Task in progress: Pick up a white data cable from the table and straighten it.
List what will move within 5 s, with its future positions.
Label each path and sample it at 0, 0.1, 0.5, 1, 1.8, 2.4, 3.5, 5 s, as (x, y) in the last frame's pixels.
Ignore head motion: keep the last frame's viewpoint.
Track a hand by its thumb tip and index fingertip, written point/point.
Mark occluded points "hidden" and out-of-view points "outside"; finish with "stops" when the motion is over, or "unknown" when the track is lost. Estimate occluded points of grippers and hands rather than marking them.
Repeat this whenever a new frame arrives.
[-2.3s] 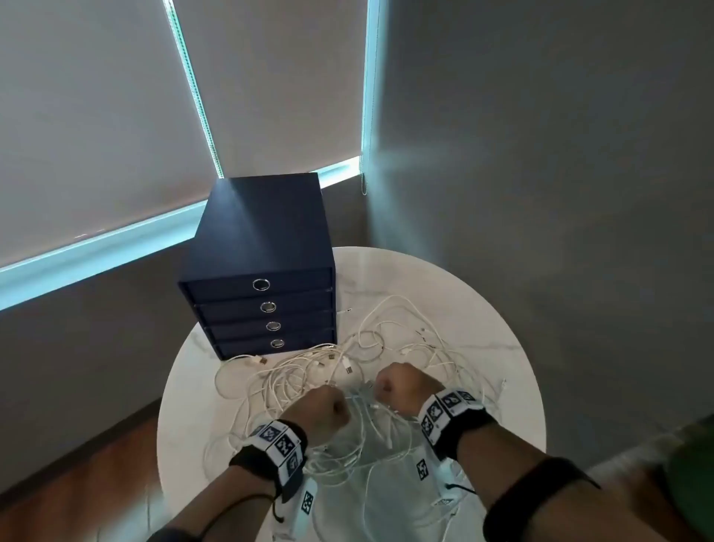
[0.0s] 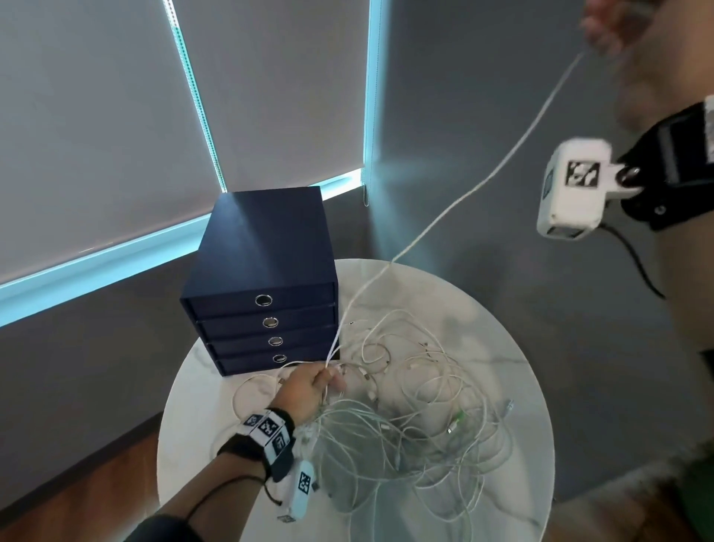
white data cable: (430, 227) (412, 242) (365, 289) (423, 304) (367, 349) (360, 347) (318, 326) (318, 392)
left hand: (331, 369)/(341, 387) (336, 334)/(347, 350) (372, 294)/(380, 315) (349, 358)/(357, 379) (363, 345)/(361, 343) (320, 314)/(332, 326) (317, 330)/(324, 349) (312, 391)/(320, 405)

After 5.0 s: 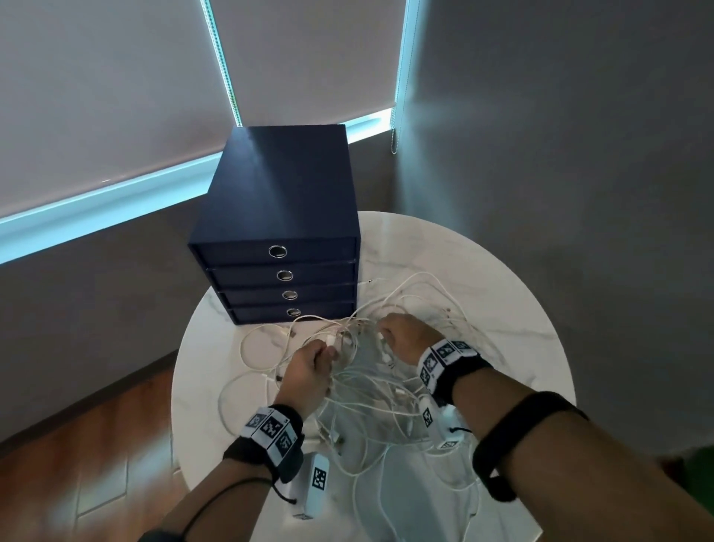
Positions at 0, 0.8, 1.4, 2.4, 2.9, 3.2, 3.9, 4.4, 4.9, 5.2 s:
white data cable: (331, 352) (326, 322) (358, 297) (369, 300) (369, 310) (350, 326) (345, 245) (356, 268) (343, 335) (322, 297)
white data cable: hidden (367, 323) (382, 299) (382, 298) (386, 247) (416, 205) (381, 196) (369, 226) (439, 222) (465, 223)
left hand: (326, 351)/(333, 365) (324, 331)/(331, 346) (356, 305)/(365, 312) (369, 308)/(375, 302) (369, 315)/(378, 326) (350, 332)/(358, 343) (347, 251)/(361, 252) (354, 272)/(370, 278) (344, 338)/(355, 348) (322, 306)/(330, 309)
right hand: (391, 337)/(384, 344) (376, 330)/(381, 337) (368, 311)/(378, 303) (378, 309)/(382, 315) (442, 160)/(427, 169) (511, 88)/(518, 90) (348, 282)/(343, 292) (374, 248)/(375, 251) (544, 95)/(555, 81) (488, 181)/(482, 212)

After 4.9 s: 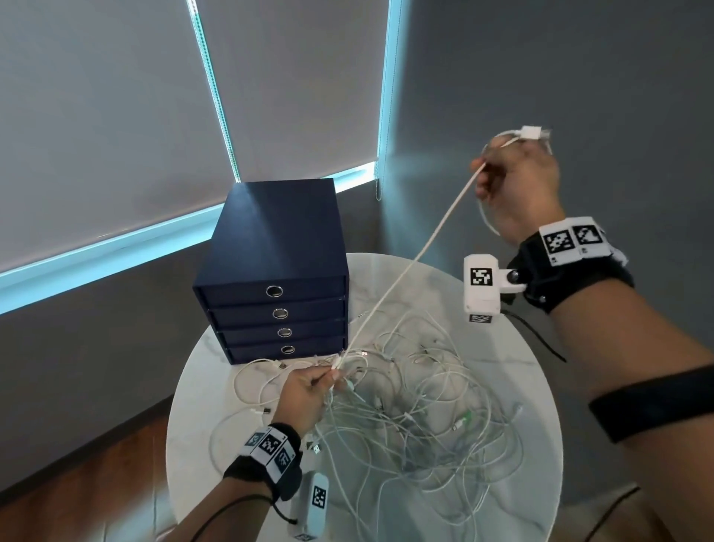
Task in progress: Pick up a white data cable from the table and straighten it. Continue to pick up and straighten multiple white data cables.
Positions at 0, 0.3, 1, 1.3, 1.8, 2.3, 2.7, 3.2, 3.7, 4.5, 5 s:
white data cable: (336, 367) (316, 331) (337, 345) (288, 334) (279, 355) (282, 365) (310, 322) (352, 335) (354, 367) (406, 366) (371, 406)
white data cable: (415, 260) (438, 260) (360, 316) (348, 378) (391, 328) (418, 302) (359, 390) (362, 324) (361, 372) (428, 362) (377, 409)
left hand: (337, 369)/(347, 379) (316, 339)/(323, 342) (348, 361)/(350, 365) (301, 343)/(306, 344) (262, 326)/(276, 327) (262, 332)/(272, 328) (319, 326)/(336, 335) (355, 339)/(368, 358) (354, 339)/(366, 356) (286, 318)/(307, 328) (335, 335)/(343, 348)
right hand: (488, 159)/(494, 149) (454, 225)/(451, 251) (349, 372)/(359, 388) (396, 412)/(394, 418) (510, 332)/(509, 337) (550, 231)/(542, 235) (484, 344)/(489, 347) (362, 320)/(364, 325) (359, 336)/(353, 333) (566, 348)/(566, 349) (535, 381)/(525, 381)

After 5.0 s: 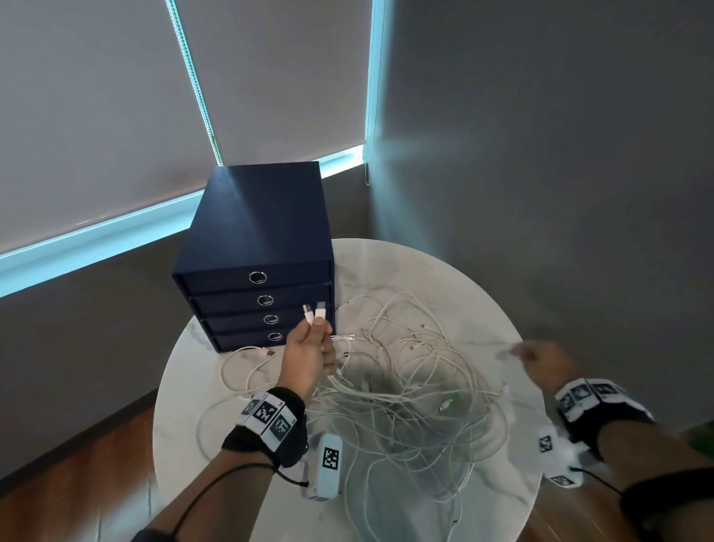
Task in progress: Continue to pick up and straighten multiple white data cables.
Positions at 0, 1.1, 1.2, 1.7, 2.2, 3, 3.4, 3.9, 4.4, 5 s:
white data cable: (357, 390) (338, 368) (337, 367) (337, 335) (355, 342) (323, 337) (302, 344) (315, 333) (343, 306) (322, 292)
white data cable: (363, 392) (340, 370) (339, 369) (340, 337) (366, 344) (319, 335) (309, 344) (321, 334) (350, 302) (325, 290)
white data cable: hidden hidden hidden hidden hidden hidden hidden (365, 341) (360, 267) (329, 251)
left hand: (320, 320)/(328, 333) (313, 304)/(318, 329) (311, 311)/(318, 329) (334, 331)/(347, 327) (278, 303)/(293, 306) (323, 342)/(335, 359) (309, 353)/(315, 366) (319, 341)/(333, 352) (346, 314)/(359, 322) (327, 301)/(342, 307)
right hand: (520, 362)/(511, 362) (347, 373)/(348, 392) (340, 368)/(337, 387) (356, 350)/(339, 346) (444, 357)/(440, 366) (423, 342)/(417, 349) (354, 381)/(350, 380) (375, 365)/(370, 354) (366, 262)/(363, 259) (384, 290)/(364, 292)

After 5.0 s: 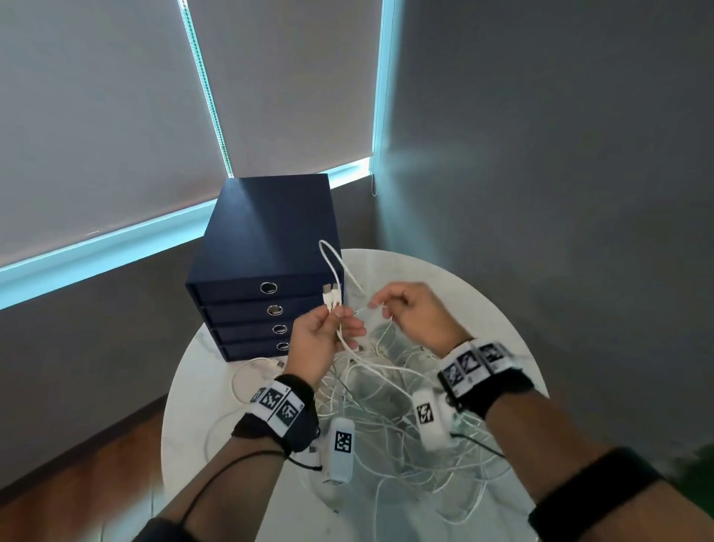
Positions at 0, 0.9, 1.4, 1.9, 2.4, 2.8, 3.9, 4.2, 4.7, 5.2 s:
white data cable: (332, 303) (349, 340) (340, 303) (337, 308) (354, 344) (372, 350) (340, 301) (354, 316) (359, 333) (366, 326)
white data cable: (336, 301) (353, 338) (344, 301) (340, 306) (358, 342) (375, 349) (344, 298) (357, 314) (362, 332) (372, 324)
white data cable: (340, 263) (425, 209) (407, 244) (381, 247) (419, 151) (423, 188) (369, 252) (372, 241) (373, 255) (373, 254)
tangle of white cables: (396, 419) (396, 419) (396, 419) (371, 386) (392, 393) (399, 402) (369, 382) (381, 378) (390, 394) (383, 393)
left hand: (337, 311)/(352, 318) (349, 350)/(363, 356) (344, 311)/(355, 317) (342, 313)/(354, 316) (355, 352)/(363, 366) (376, 357)/(377, 374) (345, 304)/(359, 309) (354, 322)/(363, 340) (360, 341)/(368, 362) (369, 333)/(375, 345)
right hand: (394, 301)/(374, 303) (414, 223)/(404, 221) (385, 305)/(388, 297) (350, 293)/(347, 304) (423, 144)/(412, 145) (435, 181)/(426, 182) (352, 277)/(351, 289) (362, 250)/(354, 262) (359, 270)/(362, 277) (359, 269)/(362, 271)

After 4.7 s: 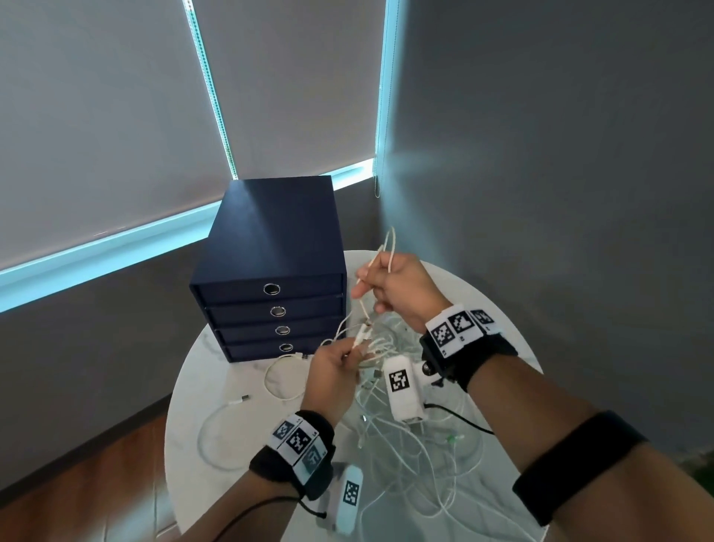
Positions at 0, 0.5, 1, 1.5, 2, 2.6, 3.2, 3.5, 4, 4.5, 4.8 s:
white data cable: (361, 335) (369, 328) (368, 350) (353, 313) (358, 307) (373, 356) (325, 305) (349, 304) (369, 342) (335, 295) (349, 288)
white data cable: (365, 334) (374, 326) (373, 350) (358, 311) (364, 305) (378, 356) (331, 301) (356, 301) (374, 342) (341, 292) (359, 284)
white data cable: (376, 257) (376, 256) (376, 223) (386, 227) (390, 250) (365, 268) (379, 233) (377, 245) (366, 251) (379, 214) (366, 215)
tangle of white cables: (390, 397) (386, 396) (381, 387) (369, 373) (374, 377) (372, 408) (362, 377) (367, 380) (374, 387) (361, 365) (359, 371)
left hand: (363, 342)/(370, 364) (372, 335)/(377, 347) (375, 359)/(384, 365) (352, 322)/(365, 324) (359, 316)/(373, 319) (375, 367)/(384, 373) (327, 313)/(341, 313) (349, 312)/(366, 318) (370, 348)/(384, 356) (332, 301)/(345, 305) (353, 292)/(369, 303)
right hand: (361, 272)/(364, 280) (362, 271)/(364, 273) (370, 223)/(369, 226) (374, 232)/(373, 235) (374, 267)/(375, 268) (367, 260)/(371, 266) (373, 237)/(370, 248) (373, 254)/(369, 264) (369, 250)/(369, 260) (379, 203)/(375, 215) (363, 206)/(360, 219)

